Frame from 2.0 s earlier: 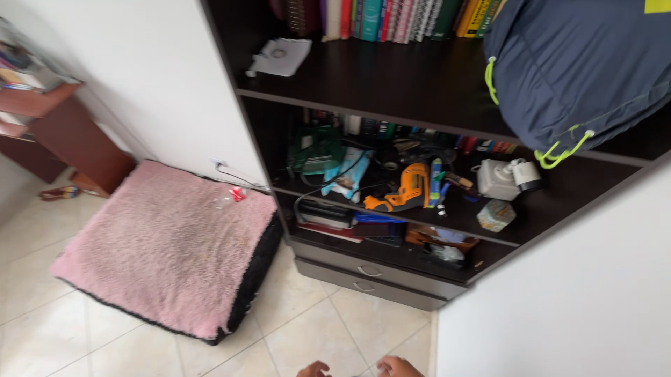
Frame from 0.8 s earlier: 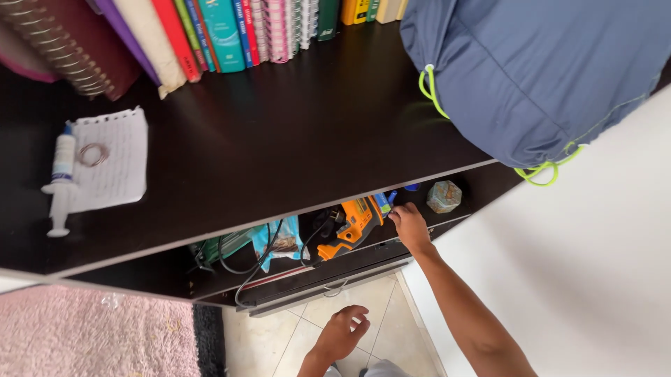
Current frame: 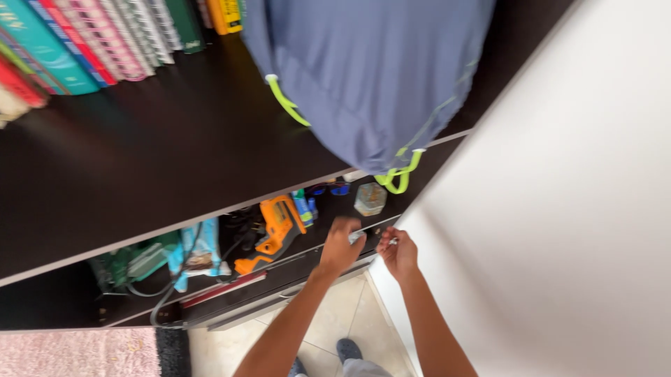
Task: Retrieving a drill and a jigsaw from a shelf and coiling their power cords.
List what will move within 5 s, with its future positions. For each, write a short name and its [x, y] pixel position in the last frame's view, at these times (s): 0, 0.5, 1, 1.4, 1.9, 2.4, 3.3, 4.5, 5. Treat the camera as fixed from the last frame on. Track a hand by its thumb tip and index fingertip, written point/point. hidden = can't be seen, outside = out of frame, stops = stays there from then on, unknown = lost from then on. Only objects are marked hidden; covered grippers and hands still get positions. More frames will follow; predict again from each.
hexagonal tin body: [369, 201] [375, 214] [351, 233] [334, 235] [330, 251] [332, 240] stops
patterned hexagonal tin lid: [370, 197] [376, 210] [348, 228] [331, 229] [326, 246] [328, 235] [323, 232] [309, 267] [315, 268]
small white hardware piece: [393, 241] hidden hidden hidden hidden hidden hidden hidden [339, 229]
left hand: [363, 238]/[358, 227] [389, 220]/[373, 187] [365, 239]/[354, 212] [347, 251]/[337, 223] [338, 252]/[326, 232] [346, 262]/[326, 230] [332, 244]/[315, 223] [320, 245]/[321, 252] [320, 242]/[323, 252]
right hand: [394, 229]/[390, 228] [390, 231]/[391, 215] [345, 254]/[348, 229] [327, 270]/[330, 232] [321, 278]/[323, 248] [315, 282]/[316, 240] [316, 264]/[319, 225] [335, 275]/[331, 221] [336, 222]/[327, 229]

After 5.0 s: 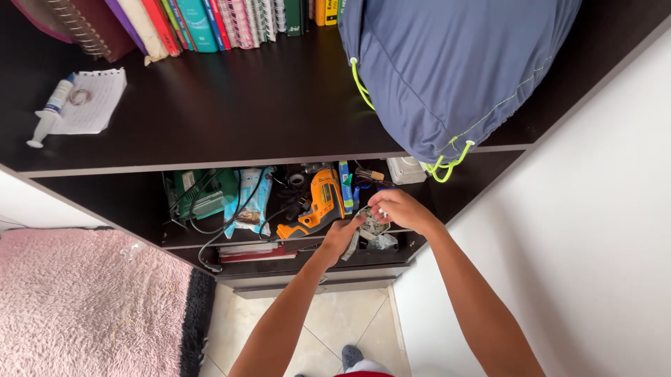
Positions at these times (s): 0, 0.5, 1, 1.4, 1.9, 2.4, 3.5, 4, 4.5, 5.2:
hexagonal tin body: [372, 223] [365, 219] [367, 225] [386, 217] [392, 201] [390, 200] [385, 203] [384, 209] [386, 223] [297, 303]
patterned hexagonal tin lid: [350, 246] [343, 245] [341, 245] [344, 241] [388, 214] [387, 201] [384, 200] [385, 206] [387, 219] [294, 301]
left hand: [363, 216]/[362, 229] [354, 214]/[356, 219] [355, 229]/[348, 219] [355, 237]/[349, 221] [383, 216]/[380, 201] [389, 211]/[374, 194] [386, 218]/[376, 199] [384, 220]/[377, 201] [371, 230]/[373, 214] [286, 317]/[275, 300]
right hand: [382, 201]/[373, 206] [386, 205]/[375, 195] [358, 246]/[369, 210] [376, 232]/[398, 204] [408, 208]/[412, 197] [396, 196]/[400, 191] [375, 207]/[386, 181] [375, 214]/[387, 187] [379, 232]/[383, 198] [297, 291]/[284, 285]

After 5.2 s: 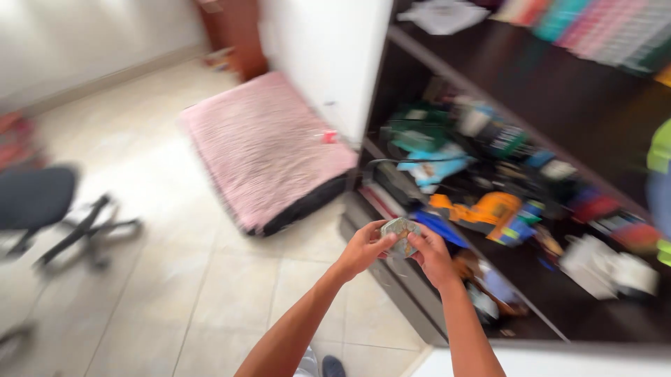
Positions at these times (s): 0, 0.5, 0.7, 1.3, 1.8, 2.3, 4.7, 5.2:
hexagonal tin body: [401, 240] [181, 282] [88, 339] outside outside outside hidden hidden
patterned hexagonal tin lid: [401, 237] [179, 280] [84, 337] outside outside outside hidden hidden
left hand: [392, 236]/[389, 224] [161, 294]/[171, 284] [64, 356]/[78, 342] outside outside outside unknown
right hand: [410, 234]/[402, 223] [187, 272]/[181, 272] [96, 325]/[94, 317] outside outside outside [279, 341]/[281, 358] [349, 269]/[348, 275]

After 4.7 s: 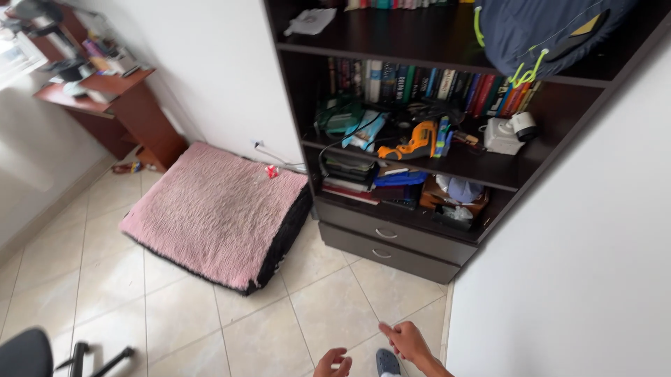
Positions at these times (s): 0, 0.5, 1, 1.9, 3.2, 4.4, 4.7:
orange corded drill: [417, 142] [417, 142] [417, 142] [417, 142] [403, 136] [388, 125] [377, 95]
black drill power cord: [344, 139] [344, 139] [344, 139] [331, 137] [346, 136] [374, 110] [373, 122]
blue, white and green carton: [442, 137] [442, 137] [442, 137] [442, 137] [426, 118] [410, 78] [410, 78]
light blue wipes packet: [364, 130] [364, 130] [364, 130] [347, 111] [346, 47] stops
right hand: [379, 331]/[391, 345] [394, 225]/[396, 233] [379, 163]/[379, 168] [336, 115]/[341, 99] [395, 130]/[415, 124] [405, 100]/[406, 96] [376, 86]/[372, 88]

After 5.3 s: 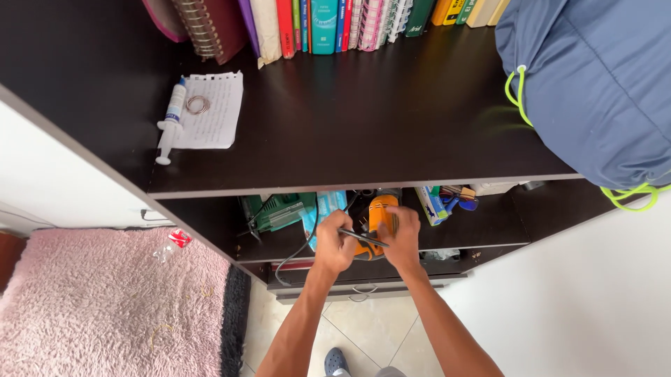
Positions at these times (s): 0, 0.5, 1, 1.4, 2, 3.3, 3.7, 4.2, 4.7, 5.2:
orange corded drill: [380, 223] [379, 222] [377, 222] [376, 217] [387, 221] [378, 240] [372, 260] [359, 293] [289, 321] [257, 317]
black drill power cord: [362, 238] [389, 270] [396, 250] [393, 252] [376, 236] [351, 237] [350, 263] [314, 301] [224, 312] [210, 314]
left hand: [347, 233]/[345, 230] [371, 252]/[370, 249] [381, 240]/[376, 231] [395, 232]/[382, 229] [377, 220]/[383, 211] [353, 228]/[362, 246] [352, 247]/[361, 262] [321, 278]/[324, 301] [228, 347]/[249, 351] [193, 327]/[217, 339]
right hand: [381, 225]/[387, 209] [366, 240]/[395, 210] [389, 203]/[394, 190] [382, 189]/[379, 188] [405, 201]/[394, 199] [397, 246]/[401, 232] [393, 238]/[395, 237] [385, 234]/[378, 233] [324, 175]/[330, 190] [315, 182]/[323, 183]

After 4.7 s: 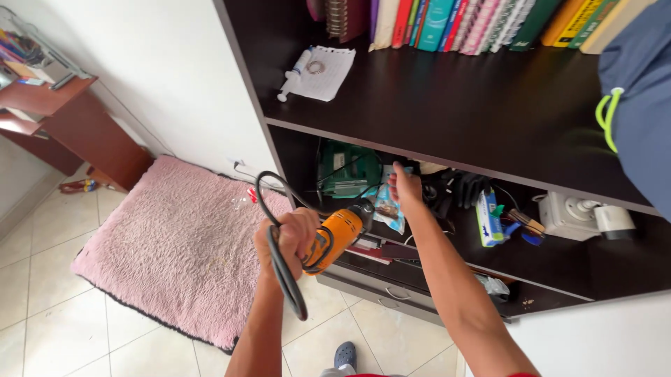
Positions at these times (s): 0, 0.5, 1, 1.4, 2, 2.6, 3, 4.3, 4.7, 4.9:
orange corded drill: [335, 236] [311, 229] [329, 233] [315, 241] [326, 232] [314, 243] [290, 277] outside outside outside
black drill power cord: [279, 236] [266, 235] [307, 220] [301, 204] [311, 220] [258, 233] [216, 277] outside outside outside
light blue wipes packet: [386, 204] [386, 204] [393, 189] [394, 189] [394, 189] [394, 189] [394, 189] [394, 189] [394, 189] hidden
gray work glove with orange cuff: [461, 187] [461, 187] [461, 187] [440, 231] [450, 234] [450, 234] [450, 234] [450, 234] hidden hidden
left hand: [290, 228]/[298, 248] [268, 212]/[277, 235] [299, 199]/[313, 221] [298, 195]/[306, 224] [309, 200]/[313, 226] [283, 222]/[282, 241] [237, 269]/[250, 287] outside outside outside
right hand: [393, 166]/[393, 182] [382, 171]/[389, 175] [348, 191]/[346, 198] [333, 229]/[330, 230] [372, 219]/[377, 210] [391, 190]/[372, 198] [376, 181]/[366, 186] outside outside outside

